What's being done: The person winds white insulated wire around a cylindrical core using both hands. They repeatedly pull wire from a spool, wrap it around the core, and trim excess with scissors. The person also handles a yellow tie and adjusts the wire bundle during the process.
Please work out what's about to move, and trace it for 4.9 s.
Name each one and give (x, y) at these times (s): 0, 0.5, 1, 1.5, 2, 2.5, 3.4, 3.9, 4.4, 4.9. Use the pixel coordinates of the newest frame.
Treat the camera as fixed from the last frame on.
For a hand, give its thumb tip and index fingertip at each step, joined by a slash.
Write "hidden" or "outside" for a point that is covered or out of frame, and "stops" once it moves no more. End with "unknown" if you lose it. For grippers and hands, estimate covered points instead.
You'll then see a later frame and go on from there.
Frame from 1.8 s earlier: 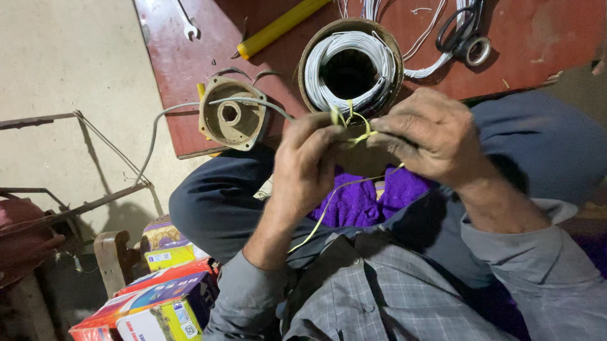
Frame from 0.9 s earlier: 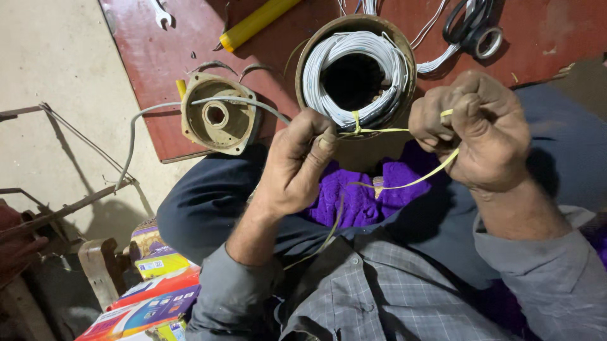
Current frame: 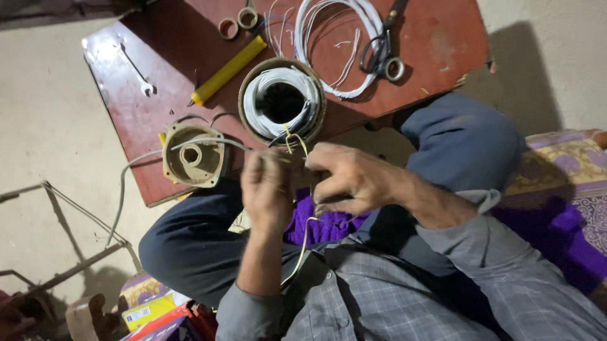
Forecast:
black-handled scissors: (384, 40) (384, 40) (385, 35) (389, 39) (366, 158) (307, 239) (425, 120) (409, 120) (397, 125) (362, 144)
long yellow tie strip: (308, 185) (286, 190) (368, 200) (353, 199) (356, 210) (337, 202) (354, 196) (355, 194) (327, 177) (314, 180)
left hand: (271, 155)/(279, 160) (260, 168)/(258, 164) (278, 192)/(273, 190) (295, 207)/(290, 207) (289, 204)/(270, 183) (265, 194)/(253, 189) (322, 158)/(292, 151) (328, 176)/(286, 159) (343, 174)/(356, 177) (331, 174)/(340, 189)
right hand: (324, 215)/(323, 202) (375, 72)/(398, 45) (371, 48)/(397, 37) (381, 44)/(390, 43) (357, 151)/(364, 141) (339, 256)/(320, 232) (394, 158)/(416, 147) (385, 163)/(407, 145) (379, 160)/(412, 143) (396, 164)/(397, 145)

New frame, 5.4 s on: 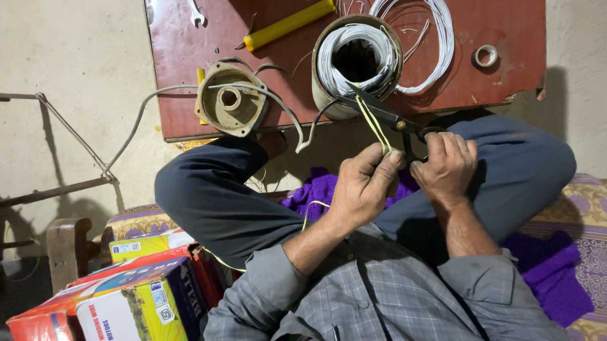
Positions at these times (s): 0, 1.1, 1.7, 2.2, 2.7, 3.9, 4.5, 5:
black-handled scissors: (400, 125) (489, 55) (478, 53) (472, 46) (477, 51) stops
long yellow tie strip: (385, 150) (360, 186) (224, 264) (271, 185) (293, 226) stops
short yellow tie strip: hidden (369, 156) (356, 145) (335, 96) (301, 17) (316, 25) (337, 13) hidden
left hand: (397, 154)/(397, 171) (359, 186)/(349, 184) (354, 189)/(339, 154) (338, 185)/(331, 167) (368, 98)/(369, 59) (374, 100)/(374, 82) (362, 102)/(367, 80) (300, 106)/(300, 97)
right hand: (417, 159)/(427, 139) (460, 76)/(480, 77) (453, 82)/(494, 71) (465, 79)/(486, 64) (390, 81)/(395, 61) (378, 55)/(376, 41) (370, 54)/(361, 41) (426, 37)/(423, 26)

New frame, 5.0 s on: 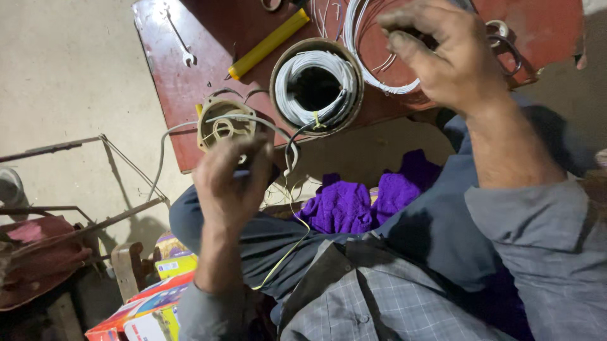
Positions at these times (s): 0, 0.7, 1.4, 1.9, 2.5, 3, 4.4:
cylindrical motor stator with white windings: (316, 87) (316, 87) (327, 83) (328, 83) (315, 84) (324, 61) (307, 68)
grey lead cable: (225, 117) (225, 117) (239, 137) (237, 108) (227, 119) (223, 118) (218, 117)
left hand: (265, 145)/(261, 139) (303, 172)/(284, 154) (255, 137)/(247, 135) (257, 101)/(238, 90) (281, 150)/(267, 148) (311, 125)/(297, 121) (299, 120)/(281, 115)
right hand: (395, 41)/(390, 30) (325, 155)/(329, 92) (331, 132)/(324, 101) (333, 139)/(321, 108) (371, 116)/(337, 97) (394, 39)/(390, 29) (335, 102)/(327, 86)

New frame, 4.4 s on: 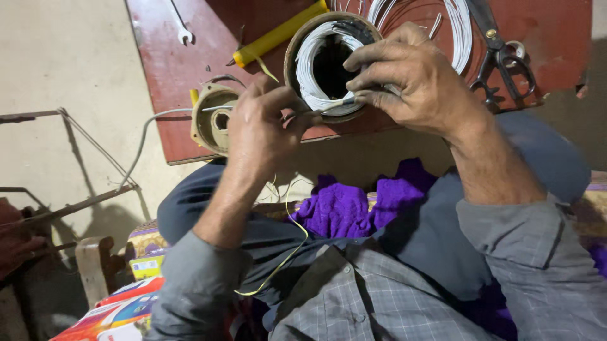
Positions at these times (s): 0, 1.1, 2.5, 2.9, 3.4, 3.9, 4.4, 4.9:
short folded white wire: (435, 26) (422, 42) (421, 156) (413, 184) (399, 172) (399, 152) (418, 84) (406, 79)
left hand: (314, 120)/(296, 113) (338, 225)/(328, 223) (352, 180)/(359, 163) (364, 220)/(365, 206) (350, 212)/(354, 202) (345, 197)/(354, 180) (351, 120)/(345, 83) (345, 115)/(346, 94)
right hand: (356, 105)/(352, 88) (414, 55)/(405, 54) (384, 180)/(374, 177) (442, 143)/(418, 170) (424, 127)/(414, 144) (387, 173)/(380, 171) (405, 99)/(407, 93) (394, 97)/(391, 93)

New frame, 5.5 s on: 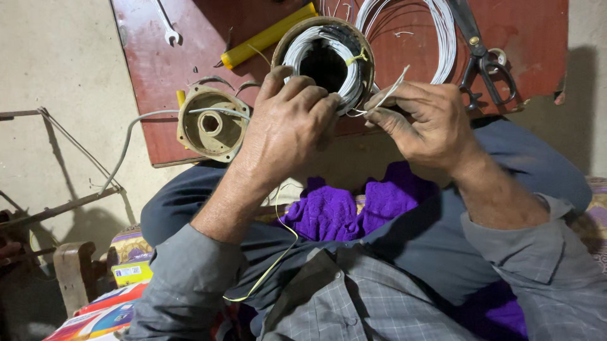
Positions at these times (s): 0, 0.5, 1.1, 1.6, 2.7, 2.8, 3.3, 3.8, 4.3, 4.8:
short folded white wire: (384, 98) (372, 131) (371, 147) (412, 187) (425, 203) (430, 209) (426, 196) (410, 212) (387, 225) (408, 124)
left hand: (330, 119)/(334, 98) (334, 127)/(333, 98) (267, 105)/(261, 80) (245, 144)/(246, 115) (234, 150)/(238, 117) (233, 153)/(239, 121) (232, 139)/(239, 115) (310, 148)/(315, 135) (344, 182)/(351, 171) (340, 137)/(328, 101)
right hand: (370, 112)/(370, 105) (361, 132)/(363, 121) (363, 132)/(357, 121) (398, 172)/(399, 159) (406, 190)/(413, 182) (414, 193)/(421, 185) (415, 172)/(413, 166) (401, 216)/(414, 206) (366, 222)/(379, 210) (396, 119)/(404, 120)

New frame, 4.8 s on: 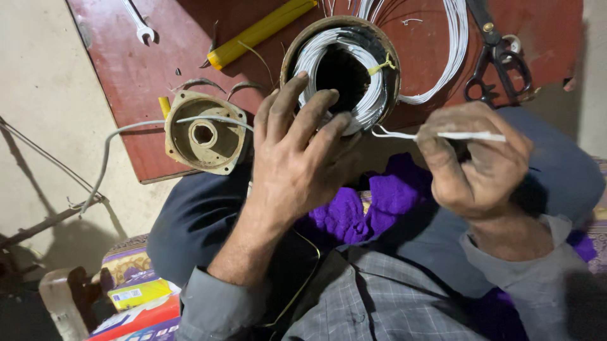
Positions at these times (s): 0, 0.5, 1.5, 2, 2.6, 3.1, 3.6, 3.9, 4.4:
short folded white wire: (436, 135) (426, 124) (449, 144) (450, 158) (437, 133) (447, 132) (434, 130) (406, 100) (406, 91)
left hand: (358, 149)/(346, 113) (349, 127)/(346, 106) (370, 156)/(372, 137) (376, 160)/(377, 127) (350, 129)/(349, 111) (346, 122)/(355, 101) (365, 126)/(371, 92) (361, 119)/(368, 95) (366, 105)/(372, 88)
right hand: (424, 131)/(431, 130) (410, 124)/(421, 124) (430, 149)/(441, 141) (428, 158)/(439, 146) (415, 130)/(430, 130) (423, 135)/(433, 130) (414, 129)/(432, 125) (400, 113)/(417, 104) (399, 103)/(415, 94)

